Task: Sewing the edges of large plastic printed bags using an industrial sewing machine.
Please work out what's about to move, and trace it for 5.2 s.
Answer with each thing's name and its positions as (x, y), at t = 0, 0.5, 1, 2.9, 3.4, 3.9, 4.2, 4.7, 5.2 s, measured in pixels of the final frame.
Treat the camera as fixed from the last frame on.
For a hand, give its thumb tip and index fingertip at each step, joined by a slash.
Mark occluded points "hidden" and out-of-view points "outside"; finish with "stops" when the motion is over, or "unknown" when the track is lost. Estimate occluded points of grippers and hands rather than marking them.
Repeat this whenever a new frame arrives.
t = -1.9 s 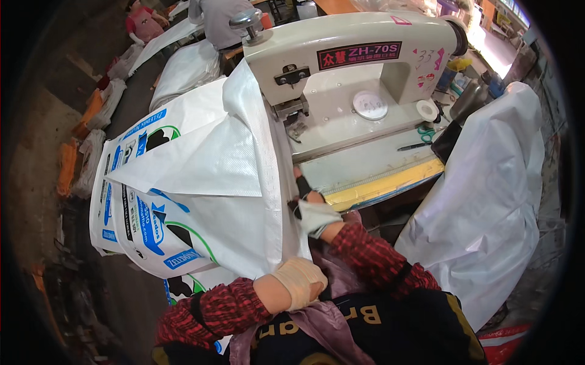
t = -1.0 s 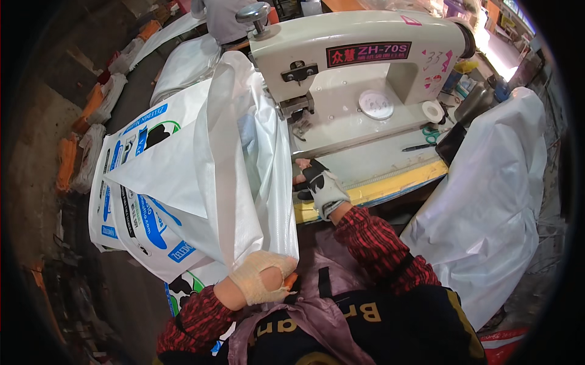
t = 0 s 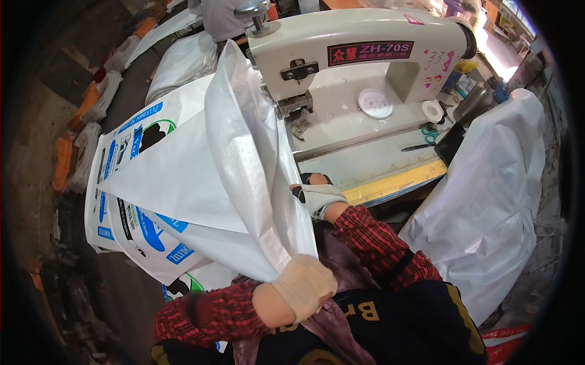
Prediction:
white cow-print plastic bag: (203, 173) (196, 148) (202, 148) (114, 279) (168, 333) (196, 313) (202, 314) stops
left hand: (316, 300)/(312, 293) (253, 222)/(254, 218) (307, 249)/(306, 238) (103, 347)/(107, 339) outside outside outside outside (279, 359)/(268, 353)
right hand: (292, 190)/(306, 186) (295, 184)/(303, 182) (290, 177)/(298, 179) (226, 12)/(222, 7) (204, 238)/(198, 236) (264, 235)/(260, 226) (266, 232)/(259, 223) (256, 232)/(252, 223) (242, 232)/(247, 224)

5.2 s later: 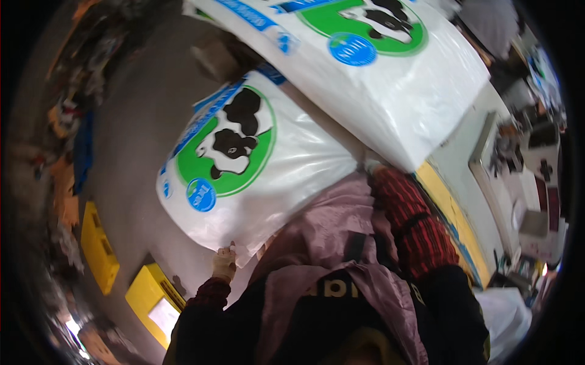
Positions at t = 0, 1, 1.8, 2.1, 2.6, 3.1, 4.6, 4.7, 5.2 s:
white cow-print plastic bag: (247, 164) (307, 177) stops
white cow-print plastic bag: (375, 50) (375, 50) (370, 37) (379, 53) (366, 38) (407, 49) (419, 83) (415, 83) (411, 95)
left hand: (235, 259)/(233, 245) (357, 161)/(352, 157) (436, 110)/(420, 113) (383, 4)/(364, 8) (436, 99)/(420, 75) unknown
right hand: (362, 147)/(368, 146) (370, 175)/(369, 180) (445, 137)/(440, 134) (449, 155)/(452, 150) (455, 116)/(477, 101) (466, 143)/(464, 135) (475, 174)/(475, 165) (476, 181)/(474, 171) (442, 211)/(451, 197)

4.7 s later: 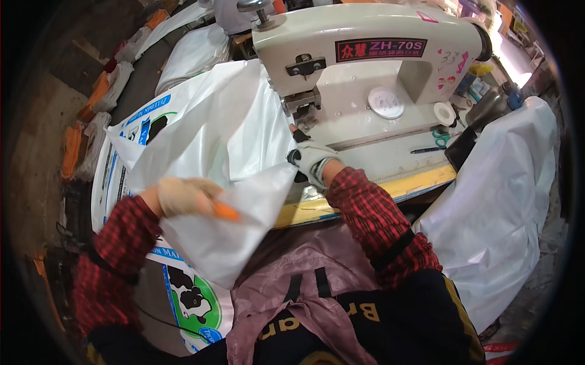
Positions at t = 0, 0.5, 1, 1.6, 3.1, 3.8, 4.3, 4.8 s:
white cow-print plastic bag: (210, 164) (211, 182) (217, 165) (215, 154) (206, 173) (213, 172) (183, 137) (146, 159)
left hand: (228, 220)/(233, 216) (248, 283)/(247, 279) (312, 290)/(307, 279) (318, 276)/(317, 265) (302, 291)/(303, 282) (318, 279)/(319, 266) (288, 148)/(283, 144) (149, 182)/(142, 173)
right hand: (300, 164)/(295, 157) (307, 215)/(307, 194) (295, 194)/(297, 166) (290, 177)/(297, 175) (301, 196)/(300, 162) (300, 189)/(315, 183) (313, 164)/(311, 167) (268, 149)/(265, 107)

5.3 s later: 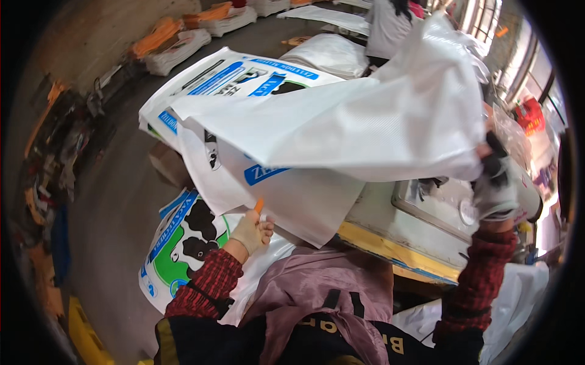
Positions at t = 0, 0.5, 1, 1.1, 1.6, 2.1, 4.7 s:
white cow-print plastic bag: (320, 137) (261, 116) (164, 214) (167, 225) (185, 255) (215, 256) (227, 280)
white cow-print plastic bag: (233, 80) (233, 80) (233, 80) (233, 80) (233, 80) (233, 80) (335, 153)
left hand: (258, 200)/(262, 201) (194, 201)/(194, 205) (101, 272)/(106, 262) (115, 288)/(120, 279) (159, 331)/(157, 321) (189, 322)/(180, 318) (420, 103)/(422, 95)
right hand: (475, 163)/(472, 145) (517, 73)/(514, 70) (353, 97)/(360, 90) (332, 124)/(338, 121) (296, 237)/(303, 234) (313, 227)/(318, 219) (356, 267)/(355, 253)

